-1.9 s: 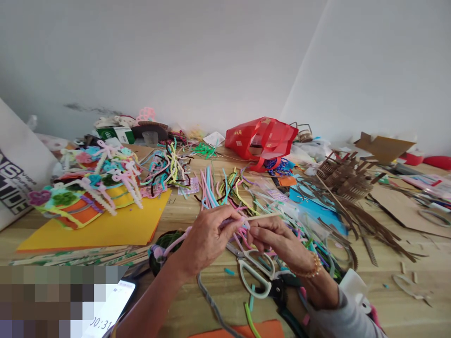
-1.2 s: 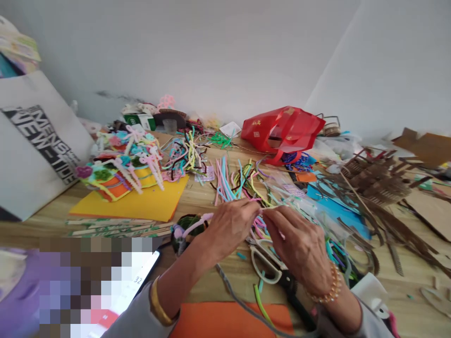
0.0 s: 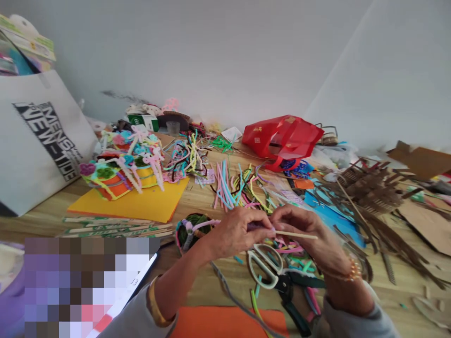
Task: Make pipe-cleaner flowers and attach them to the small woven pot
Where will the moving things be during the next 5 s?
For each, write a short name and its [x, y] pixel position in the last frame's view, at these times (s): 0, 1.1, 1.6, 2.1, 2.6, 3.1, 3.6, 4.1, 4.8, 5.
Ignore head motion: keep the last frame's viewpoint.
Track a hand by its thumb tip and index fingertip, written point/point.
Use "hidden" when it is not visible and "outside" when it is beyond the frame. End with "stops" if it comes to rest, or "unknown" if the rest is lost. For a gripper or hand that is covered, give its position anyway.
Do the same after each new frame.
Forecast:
wooden stick wrapped in pink pipe cleaner: [271, 231] [263, 216] [259, 206] [259, 211] [260, 218] [262, 217] stops
left hand: [276, 235]/[275, 238] [270, 219]/[272, 223] [265, 210]/[265, 215] [264, 216]/[266, 221] [261, 222]/[261, 227] [263, 222]/[263, 226] [261, 221]/[263, 225] [261, 224]/[263, 229] stops
right hand: [277, 227]/[274, 228] [272, 218]/[272, 231] [269, 220]/[263, 219] [268, 221]/[262, 216] [269, 221]/[268, 228] [271, 215]/[274, 231] [269, 216]/[275, 233] [265, 222]/[267, 233] [267, 223]/[273, 239] [269, 222]/[271, 236]

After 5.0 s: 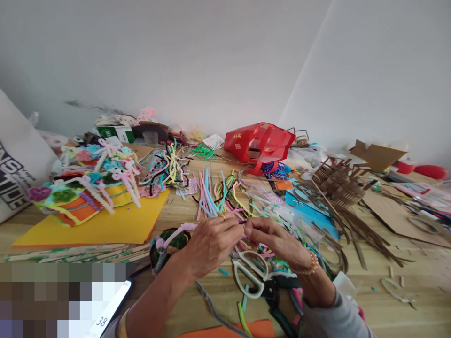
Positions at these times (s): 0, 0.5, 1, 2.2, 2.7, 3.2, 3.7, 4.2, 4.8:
wooden stick wrapped in pink pipe cleaner: [243, 225] [230, 217] [228, 210] [220, 213] [221, 227] [220, 235] [212, 226] [213, 226] [222, 218]
small colorful woven pot: [168, 250] [178, 239] [188, 223] [196, 198] [200, 210] [200, 216] [186, 215] [184, 215] [191, 213]
left hand: [241, 235]/[241, 240] [258, 245]/[260, 250] [241, 219]/[242, 220] [232, 215]/[230, 209] [235, 235]/[235, 228] [234, 243]/[234, 234] [224, 231]/[222, 225] [224, 234]/[225, 236] [237, 228]/[234, 229]
right hand: [246, 231]/[251, 245] [253, 218]/[257, 237] [250, 217]/[252, 233] [244, 222]/[247, 233] [252, 223]/[250, 227] [252, 223]/[251, 227] [232, 260]/[240, 273] [235, 251]/[242, 263] [277, 270]/[275, 274]

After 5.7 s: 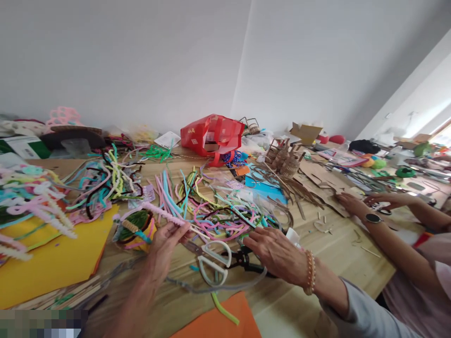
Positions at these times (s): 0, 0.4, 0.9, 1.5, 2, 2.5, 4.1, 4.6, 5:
wooden stick wrapped in pink pipe cleaner: [176, 221] [168, 219] [167, 216] [171, 220] [170, 222] hidden [156, 212] [163, 214] [163, 214]
small colorful woven pot: [135, 230] [129, 232] [133, 227] [136, 228] [134, 229] hidden [115, 239] [127, 248] [125, 246]
dark green-handled pruning shears: [248, 260] [249, 235] [224, 209] [191, 203] [186, 206] [195, 205] [197, 237] [201, 237] [200, 237]
left hand: [192, 224]/[189, 225] [186, 222]/[184, 223] stops
right hand: [257, 249]/[250, 252] [263, 234]/[255, 233] [240, 213]/[238, 206] [202, 207]/[201, 200] [179, 236]/[197, 197] [184, 229]/[195, 198] [196, 244]/[184, 238] [197, 250]/[187, 240] [196, 250]/[186, 238]

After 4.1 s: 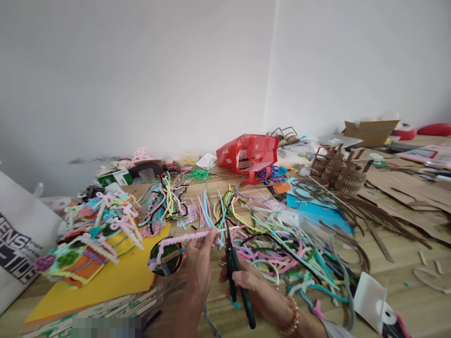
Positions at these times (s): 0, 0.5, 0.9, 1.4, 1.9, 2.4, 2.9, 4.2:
wooden stick wrapped in pink pipe cleaner: [197, 236] [203, 239] [203, 238] [203, 238] [203, 239] [206, 243] [205, 243] [215, 237]
small colorful woven pot: [168, 258] [176, 270] [175, 268] [173, 268] [174, 269] [180, 274] [181, 272] [190, 260]
dark green-handled pruning shears: [234, 270] [236, 274] [235, 273] [235, 271] [236, 270] [238, 272] [238, 272] [240, 278]
left hand: [217, 229]/[215, 232] [224, 234]/[223, 237] [225, 234]/[223, 238] [225, 234]/[223, 238] [225, 235]/[223, 239] [229, 238]/[229, 242] [230, 240]/[229, 247] [232, 242]/[231, 248]
right hand: [234, 277]/[223, 265] [236, 285]/[225, 269] [235, 284]/[224, 266] [235, 284]/[225, 267] [238, 289]/[227, 270] [237, 284]/[230, 273] [232, 273]/[230, 275] [238, 270]/[233, 279]

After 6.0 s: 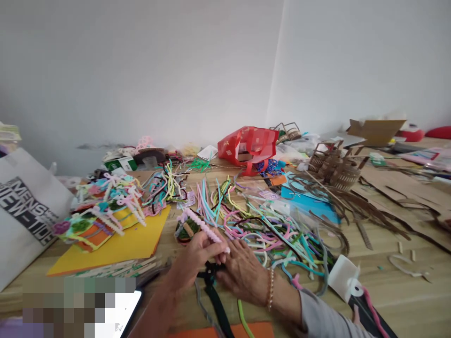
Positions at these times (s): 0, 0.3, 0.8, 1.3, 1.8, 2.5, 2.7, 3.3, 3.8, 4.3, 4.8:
wooden stick wrapped in pink pipe cleaner: [206, 229] [205, 234] [199, 247] [198, 247] [189, 242] [182, 237] [178, 234] [171, 222] [176, 228] [188, 247] [189, 243]
small colorful woven pot: [190, 229] [186, 233] [182, 234] [185, 232] [183, 229] [188, 228] [189, 230] [195, 224] [194, 230] stops
left hand: [229, 244]/[227, 250] [221, 253]/[223, 246] [207, 250]/[212, 260] [204, 256]/[203, 258] [188, 250]/[191, 251] [183, 244]/[186, 242] [181, 243]/[184, 240] [175, 230]/[179, 225] [179, 236]/[182, 230] [189, 251]/[179, 229] [198, 242]/[182, 221]
right hand: [220, 277]/[216, 262] [223, 239]/[219, 250] [204, 240]/[200, 242] [210, 236]/[205, 221] [201, 235]/[195, 219] [211, 244]/[202, 234] [213, 243]/[205, 236] [215, 240]/[211, 229] [213, 250]/[206, 245] [213, 253]/[209, 255] [210, 256]/[206, 261]

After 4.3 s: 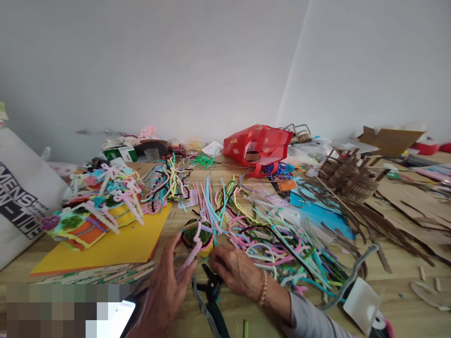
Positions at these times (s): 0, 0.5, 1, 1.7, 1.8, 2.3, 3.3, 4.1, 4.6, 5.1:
wooden stick wrapped in pink pipe cleaner: [191, 257] [192, 254] [196, 246] [194, 251] [195, 251] [195, 251] [194, 252] [191, 252] stops
dark green-handled pruning shears: [214, 294] [214, 294] [214, 294] [214, 294] [214, 294] [222, 296] [232, 319] [237, 312] stops
white-handled scissors: hidden hidden hidden [231, 259] [231, 259] [252, 285] [247, 284] [257, 288] stops
left hand: [192, 261]/[181, 236] [202, 253]/[186, 227] [200, 246]/[186, 226] [200, 252]/[187, 229] [200, 252]/[188, 230] [201, 252]/[189, 230] [200, 251]/[187, 230] [199, 249]/[181, 229] stops
right hand: [218, 265]/[214, 267] [215, 269]/[210, 274] [225, 256]/[219, 239] [230, 263]/[223, 250] [231, 264]/[225, 255] [243, 283]/[241, 279] [250, 310]/[251, 305] [243, 250]/[236, 253] [237, 243]/[236, 243] [238, 251]/[238, 254]

